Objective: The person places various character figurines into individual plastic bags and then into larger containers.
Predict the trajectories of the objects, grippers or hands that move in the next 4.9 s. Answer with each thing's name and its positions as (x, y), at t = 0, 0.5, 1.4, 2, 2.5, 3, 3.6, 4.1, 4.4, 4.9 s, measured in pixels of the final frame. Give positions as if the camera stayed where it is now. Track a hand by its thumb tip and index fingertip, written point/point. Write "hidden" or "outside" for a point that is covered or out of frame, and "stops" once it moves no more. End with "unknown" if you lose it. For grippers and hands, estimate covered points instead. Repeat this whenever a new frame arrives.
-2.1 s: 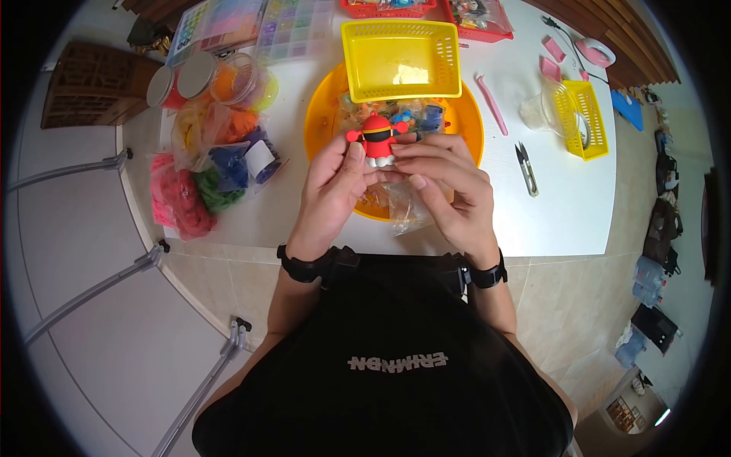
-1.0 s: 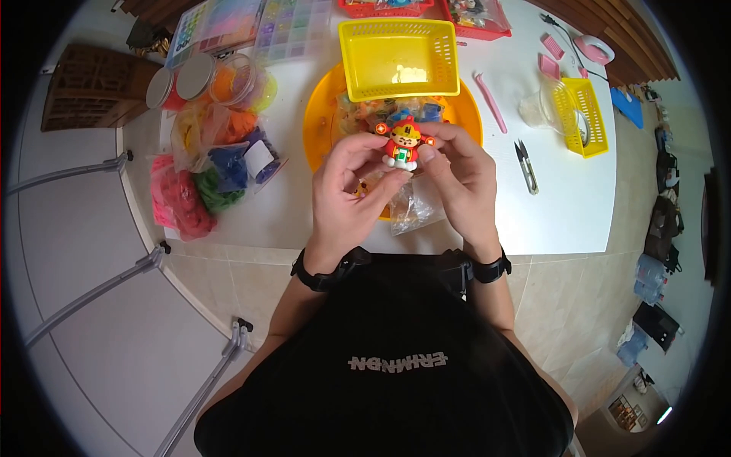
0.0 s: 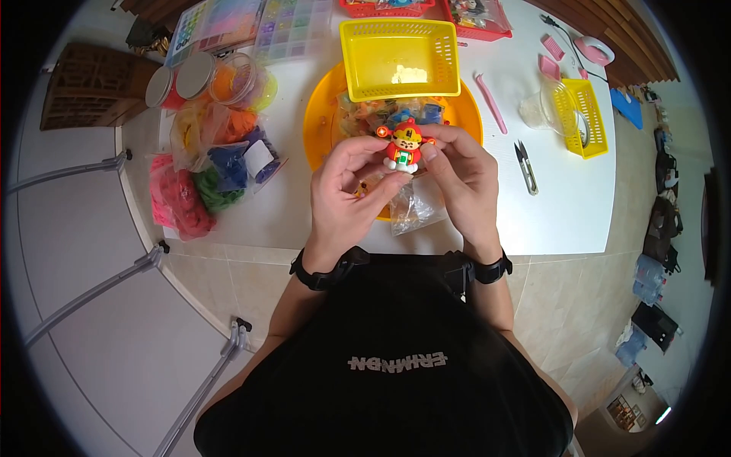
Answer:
red tiger figurine: (404, 147) (400, 141) (399, 142) (399, 142) (401, 143) (408, 147) (469, 131) (472, 132) (469, 134) (406, 158)
clear plastic zip bag: (416, 208) (416, 208) (416, 208) (416, 208) (416, 208) (416, 208) (416, 208) (463, 198) (422, 183) (389, 180)
left hand: (403, 178)/(383, 141) (397, 171)/(380, 139) (398, 173)/(380, 139) (398, 173)/(379, 139) (401, 174)/(383, 138) (408, 179)/(389, 142) (457, 230)/(445, 159) (459, 215)/(451, 166) (435, 193)/(404, 143) (414, 175)/(379, 128)
right hand: (424, 150)/(416, 131) (433, 139)/(424, 147) (428, 149)/(420, 147) (415, 159)/(416, 144) (416, 162)/(417, 143) (435, 147)/(426, 136) (481, 126)/(477, 116) (483, 128)/(481, 118) (481, 140)/(481, 120) (413, 169)/(418, 145)

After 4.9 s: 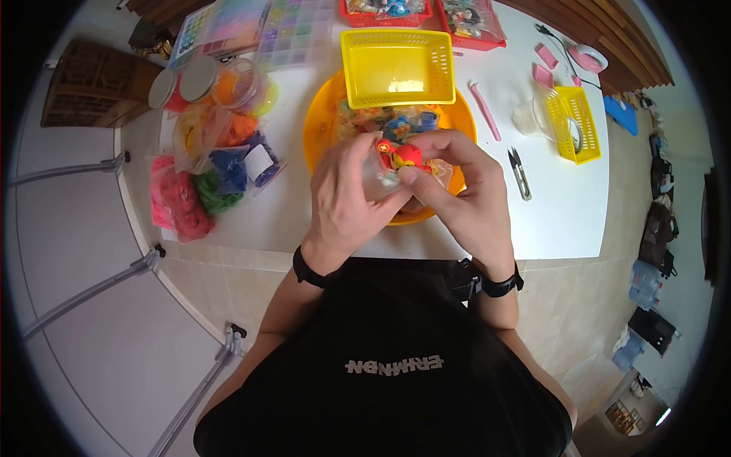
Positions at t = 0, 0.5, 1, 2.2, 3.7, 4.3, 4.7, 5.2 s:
red tiger figurine: (402, 161) (404, 167) (406, 170) (383, 173) (401, 179) (393, 187) stops
clear plastic zip bag: (386, 179) (386, 180) (396, 183) (386, 177) (402, 175) (392, 176) stops
left hand: (410, 179)/(377, 133) (408, 183)/(377, 131) (369, 158)/(377, 143) (367, 161)/(369, 156) (372, 158)/(373, 142) (358, 152)/(358, 150) (376, 162)/(376, 153) (380, 166)/(382, 155)
right hand: (409, 172)/(414, 149) (412, 182)/(418, 159) (419, 187)/(416, 160) (394, 195)/(392, 151) (428, 148)/(423, 143) (416, 142)/(411, 139) (420, 151)/(410, 151) (405, 155)/(397, 149)

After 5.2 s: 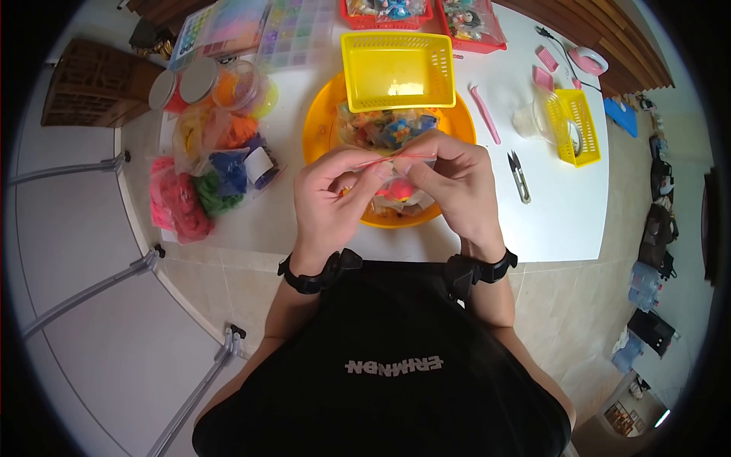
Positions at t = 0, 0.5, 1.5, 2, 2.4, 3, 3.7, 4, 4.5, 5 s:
red tiger figurine: (397, 190) (391, 182) (374, 79) stops
clear plastic zip bag: (395, 183) (391, 175) (376, 71) stops
capybara on yellow scooter figurine: hidden hidden (383, 163) (383, 163) (383, 163) (383, 163) (383, 169) (364, 164) stops
clear plastic zip bag with white label: hidden hidden (386, 172) (386, 172) (386, 172) (386, 172) (388, 181) (383, 177) (385, 154) (390, 150)
left hand: (380, 170)/(382, 159) (366, 157)/(371, 147) (371, 122)/(355, 103) (367, 120)/(354, 102) (371, 124)/(354, 103) (365, 126)/(355, 102) (386, 181)/(389, 153) (378, 176)/(370, 149) (358, 147)/(363, 135) (348, 146)/(359, 132)
right hand: (404, 159)/(396, 153) (415, 147)/(406, 151) (384, 58)/(385, 60) (384, 66)/(396, 52) (387, 58)/(389, 44) (377, 79)/(382, 58) (412, 121)/(415, 105) (422, 136)/(421, 123) (422, 158)/(419, 154) (431, 148)/(429, 146)

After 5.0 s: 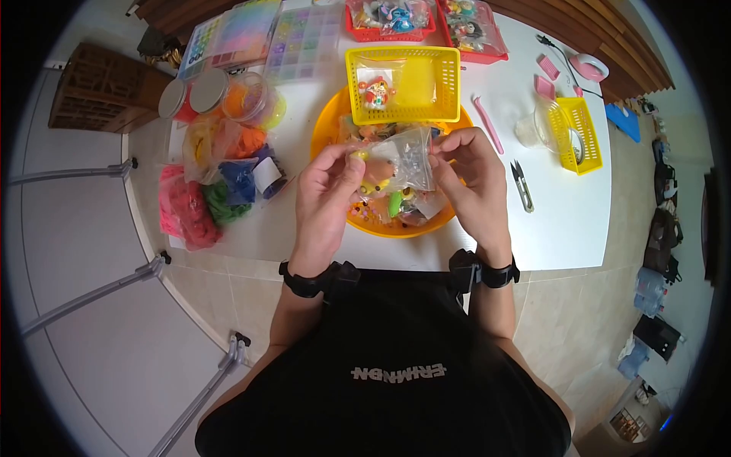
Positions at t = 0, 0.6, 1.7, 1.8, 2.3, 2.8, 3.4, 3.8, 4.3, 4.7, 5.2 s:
capybara on yellow scooter figurine: (375, 171) (382, 177) (389, 173) (390, 171) (404, 163) (449, 147) (420, 176) (397, 175) (400, 185) (405, 179) (403, 173)
clear plastic zip bag with white label: (395, 161) (401, 174) (385, 177) (385, 176) (395, 168) (381, 164) (406, 213) stops
left hand: (355, 157)/(366, 144) (370, 165)/(375, 154) (348, 156)/(357, 177) (348, 156)/(357, 173) (360, 166)/(363, 150) (342, 162)/(345, 154) (386, 184)/(375, 153) (400, 201)/(389, 153) (393, 212)/(391, 165) (394, 204)/(391, 159) (396, 197)/(391, 171)
right hand: (434, 159)/(433, 157) (420, 178)/(413, 162) (421, 181)/(415, 161) (421, 180)/(417, 161) (434, 171)/(435, 153) (475, 153)/(474, 138) (423, 145)/(432, 159) (423, 183)/(411, 150) (423, 212)/(412, 161) (425, 206)/(419, 156) (419, 195)/(417, 162)

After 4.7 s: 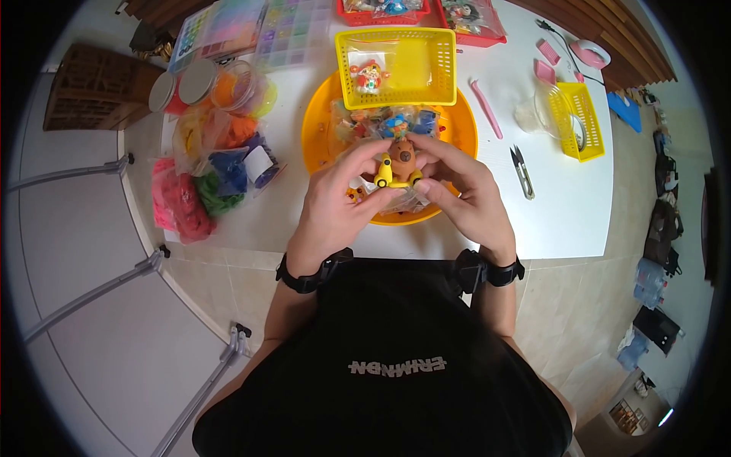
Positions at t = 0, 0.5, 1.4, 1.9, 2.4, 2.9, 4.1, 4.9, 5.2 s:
capybara on yellow scooter figurine: (399, 165) (396, 158) (398, 156) (408, 163) (407, 165) (407, 165) (413, 166) (411, 175) (408, 175)
left hand: (388, 191)/(383, 144) (390, 183)/(383, 156) (388, 176)/(384, 162) (395, 179)/(392, 171) (396, 181)/(392, 174) (398, 189)/(390, 173) (393, 192)/(391, 168) (394, 191)/(385, 173) (396, 194)/(384, 182)
right hand: (420, 192)/(412, 140) (413, 181)/(411, 146) (416, 180)/(419, 155) (407, 191)/(411, 133) (407, 189)/(412, 137) (410, 191)/(411, 135) (412, 194)/(408, 136) (403, 200)/(405, 137) (409, 200)/(403, 143)

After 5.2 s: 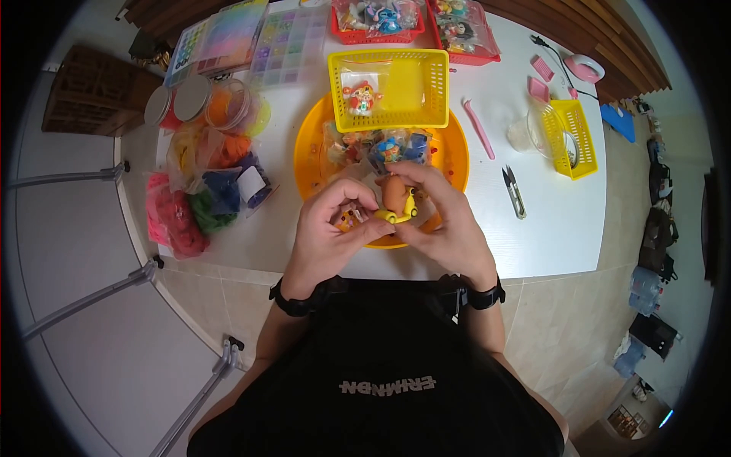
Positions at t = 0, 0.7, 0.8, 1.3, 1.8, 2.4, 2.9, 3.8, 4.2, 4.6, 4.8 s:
capybara on yellow scooter figurine: (397, 201) (401, 201) (399, 202) (397, 202) (398, 201) (398, 201) (404, 202) (428, 176) (438, 170) (420, 170) (418, 172)
clear plastic zip bag with white label: (365, 175) (365, 175) (365, 175) (365, 175) (365, 175) (365, 175) (365, 175) (365, 175) (388, 204) (380, 220) (378, 234)
left hand: (385, 220)/(374, 208) (379, 217)/(370, 204) (378, 221)/(368, 205) (378, 224)/(367, 205) (378, 219)/(367, 202) (378, 216)/(368, 203) (378, 213)/(369, 201) (374, 223)/(387, 205) (371, 203)/(364, 199) (362, 195)/(384, 191) (345, 178)/(404, 184)
right hand: (398, 225)/(393, 169) (402, 232)/(399, 171) (403, 230)/(397, 168) (400, 231)/(396, 163) (398, 231)/(398, 163) (396, 231)/(398, 163) (396, 228)/(406, 165) (417, 200)/(436, 147) (425, 190)/(449, 138) (407, 193)/(428, 140) (406, 197)/(424, 142)

